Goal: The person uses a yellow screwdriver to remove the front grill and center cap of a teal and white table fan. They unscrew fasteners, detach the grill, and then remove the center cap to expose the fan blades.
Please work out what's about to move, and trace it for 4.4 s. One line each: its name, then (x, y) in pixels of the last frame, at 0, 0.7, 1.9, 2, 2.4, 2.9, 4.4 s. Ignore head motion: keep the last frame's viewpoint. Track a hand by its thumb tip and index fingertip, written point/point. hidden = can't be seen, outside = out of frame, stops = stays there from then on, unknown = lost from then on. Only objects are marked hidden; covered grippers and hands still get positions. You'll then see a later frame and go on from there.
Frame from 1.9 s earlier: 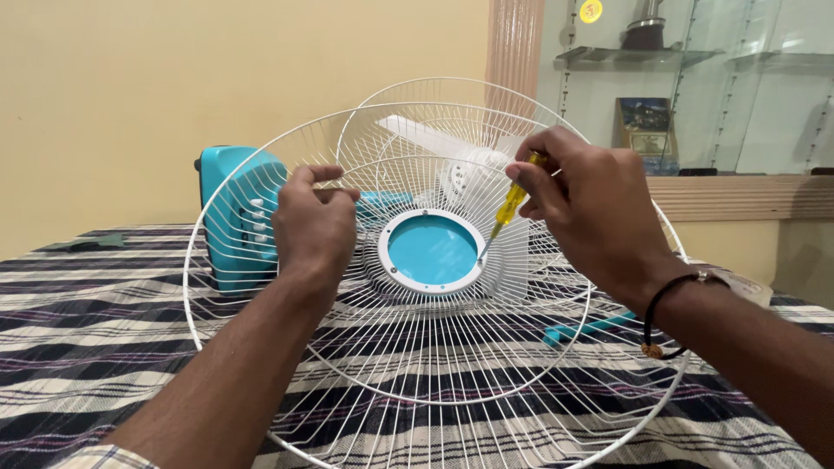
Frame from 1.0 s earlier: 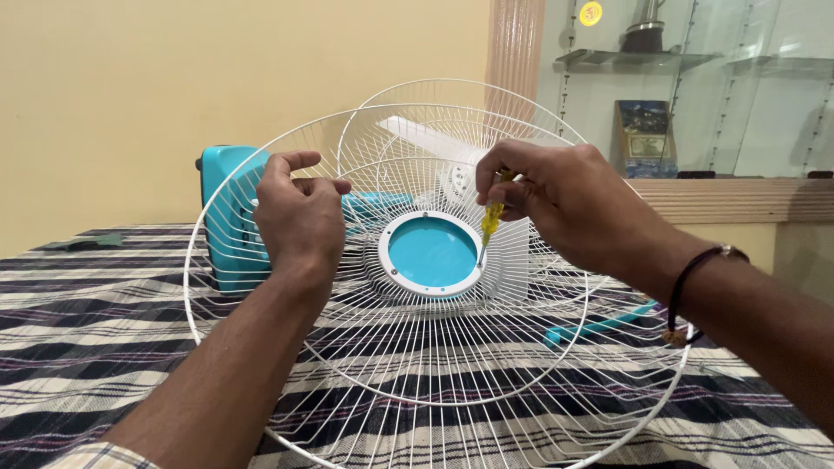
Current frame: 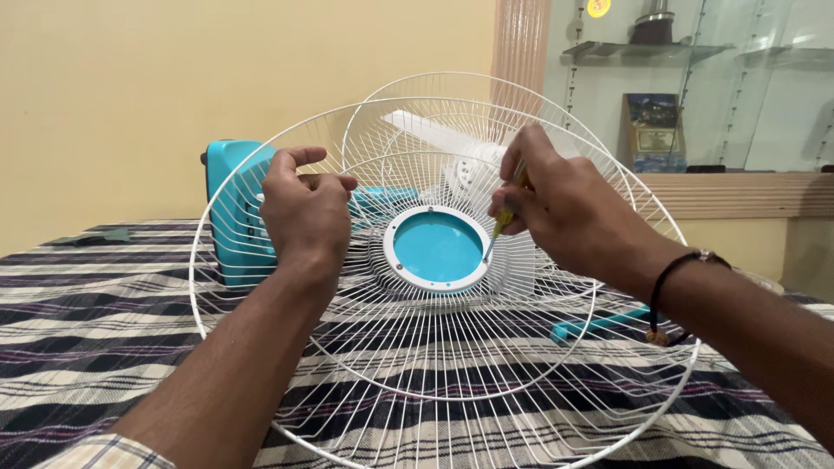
yellow screwdriver: (507, 208) (502, 209) (522, 216) (521, 213) (555, 154) (540, 206) (503, 208)
right hand: (499, 185)/(508, 181) (489, 194)/(494, 186) (529, 211)/(530, 204) (534, 204)/(526, 201) (570, 112)/(565, 136) (534, 172)/(549, 193) (490, 196)/(508, 194)

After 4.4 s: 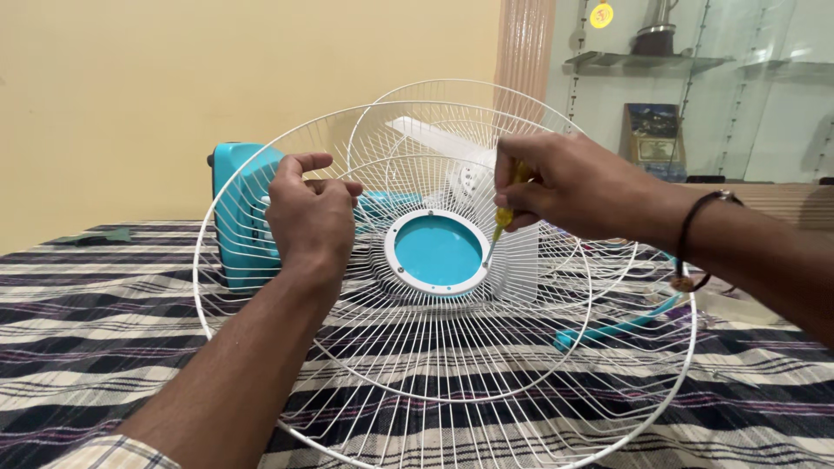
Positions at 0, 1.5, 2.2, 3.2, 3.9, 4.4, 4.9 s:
yellow screwdriver: (506, 211) (542, 218) (541, 218) (523, 212) (515, 202) (558, 138) (572, 184)
left hand: (332, 190)/(324, 160) (336, 155)/(324, 147) (335, 158)/(322, 148) (337, 164)/(322, 152) (335, 161)/(322, 149) (339, 165)/(326, 153) (360, 176)/(348, 162)
right hand: (493, 199)/(511, 198) (537, 187)/(552, 203) (534, 185)/(554, 204) (512, 199)/(531, 202) (514, 206)/(495, 217) (561, 129)/(567, 122) (590, 138)/(589, 158)

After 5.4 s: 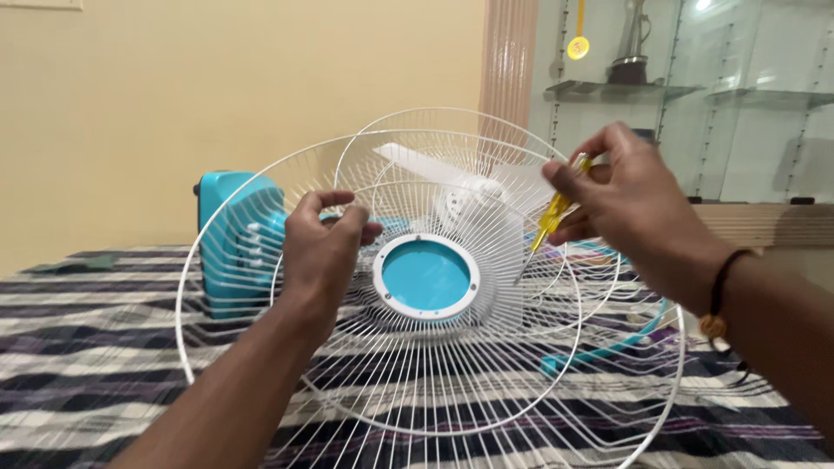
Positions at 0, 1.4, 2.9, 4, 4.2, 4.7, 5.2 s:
yellow screwdriver: (554, 212) (515, 233) (502, 237) (558, 188) (540, 227) (527, 242) (510, 243)
right hand: (548, 162)/(570, 167) (510, 208)/(516, 208) (487, 217)/(511, 220) (579, 159)/(584, 164) (538, 195)/(547, 212) (520, 210)/(538, 224) (495, 219)/(525, 223)

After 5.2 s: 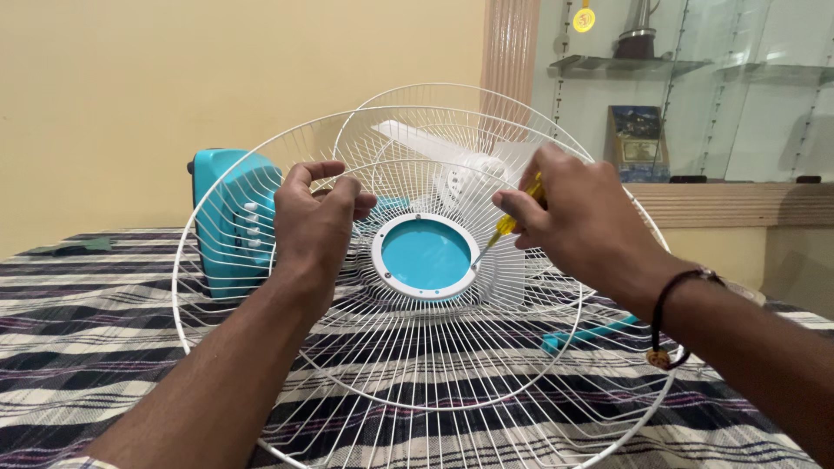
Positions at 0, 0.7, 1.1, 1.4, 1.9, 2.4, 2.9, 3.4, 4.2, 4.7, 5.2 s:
yellow screwdriver: (511, 220) (491, 221) (490, 230) (509, 219) (597, 135) (526, 194) (520, 206) (517, 209) (496, 211) (525, 197) (517, 213)
right hand: (496, 195)/(526, 200) (483, 216)/(477, 210) (484, 240)/(500, 245) (508, 215)/(495, 209) (621, 80)/(600, 121) (527, 170)/(528, 181) (522, 183)/(524, 191) (513, 186)/(524, 198) (485, 200)/(499, 201) (527, 172)/(529, 181) (516, 191)/(529, 199)

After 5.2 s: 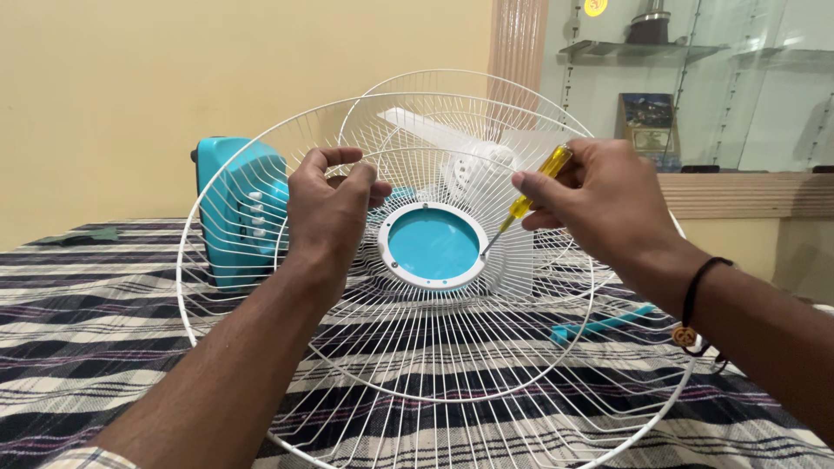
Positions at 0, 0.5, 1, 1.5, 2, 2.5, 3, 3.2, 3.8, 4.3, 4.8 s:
yellow screwdriver: (524, 203) (507, 204) (514, 198) (580, 115) (534, 198) (531, 200) (515, 202) (508, 202) (515, 206) (561, 130) (546, 193)
right hand: (523, 181)/(536, 189) (501, 193)/(501, 187) (528, 196)/(502, 200) (602, 75)/(599, 113) (536, 164)/(544, 182) (533, 170)/(542, 183) (512, 184)/(525, 182) (497, 183)/(508, 185) (539, 202)/(534, 204) (580, 94)/(575, 118) (557, 160)/(563, 178)

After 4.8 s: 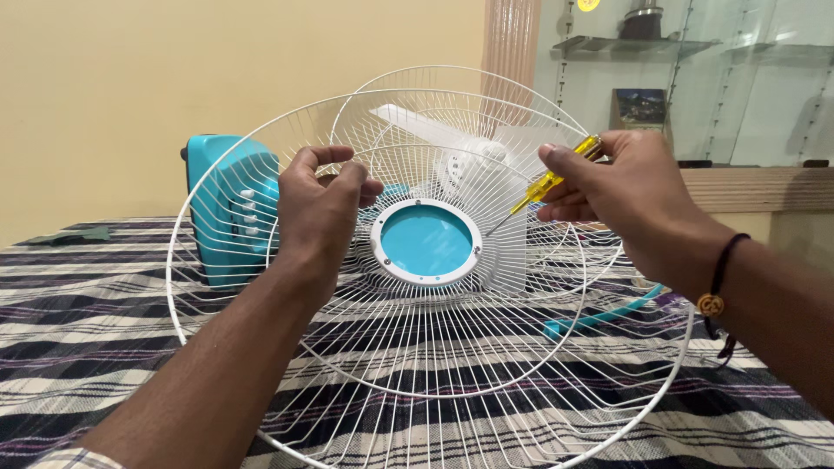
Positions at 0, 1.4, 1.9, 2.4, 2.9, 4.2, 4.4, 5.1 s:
yellow screwdriver: (542, 188) (511, 204) (523, 186) (531, 220) (547, 217) (603, 186) (605, 247) (621, 230)
left hand: (360, 175)/(350, 156) (478, 304)/(470, 230) (463, 306)/(403, 192) (445, 284)/(406, 187) (464, 282)/(408, 192) (450, 210)/(398, 186) (461, 255)/(409, 196) (434, 218)/(387, 178)
right hand: (553, 154)/(558, 173) (507, 183)/(510, 187) (529, 165)/(529, 175) (546, 194)/(540, 210) (567, 191)/(558, 200) (640, 183)/(651, 185) (640, 252)/(650, 254) (651, 236)/(662, 249)

